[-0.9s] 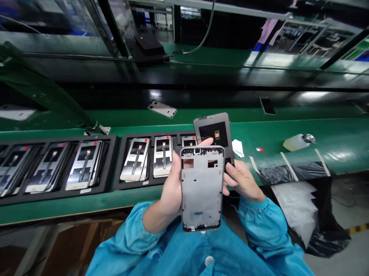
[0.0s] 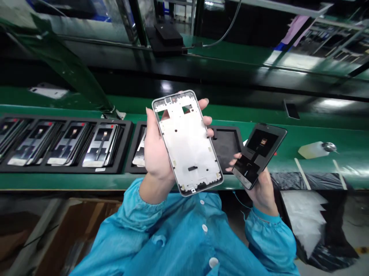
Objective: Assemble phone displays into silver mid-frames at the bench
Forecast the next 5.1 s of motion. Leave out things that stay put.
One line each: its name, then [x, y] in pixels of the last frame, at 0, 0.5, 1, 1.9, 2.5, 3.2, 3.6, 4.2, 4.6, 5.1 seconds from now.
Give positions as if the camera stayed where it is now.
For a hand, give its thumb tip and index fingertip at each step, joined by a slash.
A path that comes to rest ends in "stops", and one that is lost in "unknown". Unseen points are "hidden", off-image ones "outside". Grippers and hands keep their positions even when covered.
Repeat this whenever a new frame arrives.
silver phone mid-frame: [187, 143] [187, 140] [188, 139] [203, 148] [199, 148] [218, 181] [218, 184] [200, 175] [200, 180] [199, 177]
phone display panel: [259, 156] [258, 156] [233, 158] [212, 137] [204, 142] [218, 182] [218, 185] [200, 175] [200, 180] [199, 177]
left hand: [150, 101]/[203, 101] [147, 98]/[198, 97] [148, 98]/[173, 85] [196, 149]/[194, 115] [200, 159]/[201, 123] [202, 149]/[228, 153] [236, 167]/[242, 154] [204, 140]/[212, 128] [201, 151]/[212, 136] [146, 135]/[207, 133]
right hand: [261, 169]/[242, 157] [254, 179]/[243, 160] [234, 196]/[235, 161] [209, 181]/[215, 137] [197, 183]/[203, 147] [241, 153]/[219, 174] [240, 151]/[218, 172] [225, 209]/[203, 219] [223, 220]/[214, 227] [220, 215]/[214, 226]

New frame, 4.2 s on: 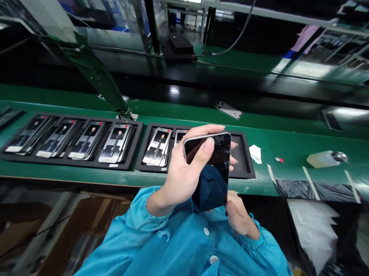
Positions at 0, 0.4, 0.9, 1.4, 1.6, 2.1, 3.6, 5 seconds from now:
silver phone mid-frame: [208, 172] [210, 175] [209, 173] [212, 173] [210, 171] [213, 172] [195, 144] [266, 94]
phone display panel: [208, 172] [210, 175] [209, 173] [212, 173] [210, 171] [213, 172] [195, 144] [266, 94]
left hand: [216, 138]/[222, 129] [214, 148]/[223, 135] [167, 132]/[218, 133] [180, 133]/[212, 124] [185, 139]/[197, 130] [194, 134]/[198, 141] [177, 108]/[191, 114] [241, 87]/[236, 86]
right hand: [231, 206]/[209, 215] [229, 216]/[219, 224] [226, 211]/[218, 223] [228, 210]/[220, 222] [232, 207]/[223, 219] [228, 208]/[221, 219] [211, 169]/[206, 189] [184, 155]/[198, 132]

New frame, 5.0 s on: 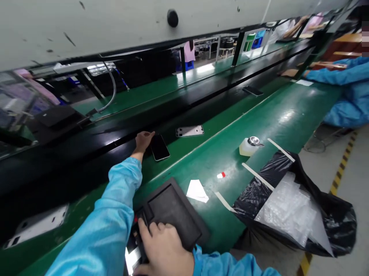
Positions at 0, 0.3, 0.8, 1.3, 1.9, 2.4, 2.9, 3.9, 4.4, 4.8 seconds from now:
silver phone mid-frame: [160, 147] [169, 152] stops
phone display panel: [160, 147] [169, 152] stops
silver phone mid-frame: [190, 131] [190, 131] [170, 131] [114, 273] [165, 238] [149, 232] [118, 275] outside [131, 263] [105, 250]
phone display panel: [135, 247] [142, 233] [137, 239] outside hidden hidden hidden hidden outside [179, 233]
left hand: [155, 130]/[151, 129] [177, 130]/[174, 124] [168, 124]/[160, 114] outside/[97, 237] outside outside unknown
right hand: outside/[135, 219] [134, 275]/[135, 218] [144, 243]/[144, 207] [150, 243]/[151, 204] outside/[147, 257] [203, 220]/[203, 210] [223, 166]/[230, 171] [214, 180]/[215, 174] outside [191, 230]/[176, 222]

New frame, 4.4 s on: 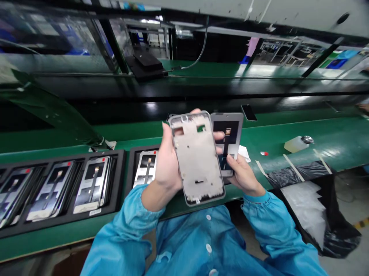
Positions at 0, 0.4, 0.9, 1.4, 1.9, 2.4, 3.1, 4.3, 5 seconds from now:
silver phone mid-frame: [197, 158] [181, 144] [181, 145] [178, 150] [178, 145] [181, 143] [200, 144] [202, 151] [204, 151]
phone display panel: [226, 143] [239, 153] [247, 145] [259, 148] [251, 154] [223, 155] [222, 148] [208, 147] [205, 150]
left hand: [165, 122]/[201, 112] [140, 113]/[169, 98] [144, 114]/[171, 99] [136, 114]/[169, 98] [136, 109]/[166, 93] [152, 109]/[172, 100] [185, 121]/[191, 112] [206, 159]/[205, 125] [197, 143]/[201, 116]
right hand: [225, 156]/[215, 159] [246, 155]/[229, 152] [238, 167]/[234, 150] [246, 186]/[242, 153] [237, 204]/[238, 159] [224, 197]/[222, 158] [219, 190]/[219, 146] [203, 186]/[206, 145] [199, 180]/[200, 151]

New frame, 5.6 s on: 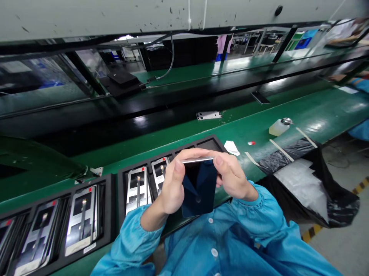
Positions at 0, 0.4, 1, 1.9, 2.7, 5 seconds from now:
silver phone mid-frame: [198, 186] [199, 179] [174, 163] [164, 153] [185, 129] [225, 109]
phone display panel: [198, 188] [200, 182] [174, 163] [164, 153] [185, 129] [225, 109]
silver phone mid-frame: [208, 116] [208, 116] [208, 116] [208, 116] [208, 116] [217, 137]
phone display panel: [184, 153] [184, 153] [184, 153] [184, 153] [184, 153] [226, 132]
left hand: [176, 159]/[206, 157] [195, 167]/[213, 160] [137, 129]/[166, 130] [110, 136]/[143, 127] [138, 91]/[168, 92] [176, 111]/[199, 113]
right hand: [212, 157]/[189, 167] [197, 161]/[206, 176] [196, 173]/[186, 182] [178, 185]/[182, 196] [191, 169]/[195, 162] [216, 139]/[214, 130]

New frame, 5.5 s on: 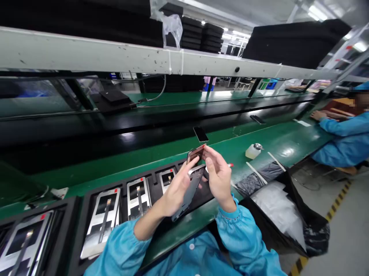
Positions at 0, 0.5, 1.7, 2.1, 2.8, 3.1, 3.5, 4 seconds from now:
silver phone mid-frame: [191, 172] [201, 175] [181, 202] [173, 201] [154, 182] [150, 179] [150, 173] [157, 174]
phone display panel: [196, 156] [189, 163] [174, 160] [190, 176] [180, 186] [183, 179] [172, 187] [159, 183]
right hand: [207, 157]/[202, 147] [223, 156]/[220, 161] [227, 160]/[217, 165] [206, 189]/[198, 186] [220, 197]/[198, 185] [211, 211]/[203, 179] [203, 223]/[193, 183] [190, 215]/[184, 176]

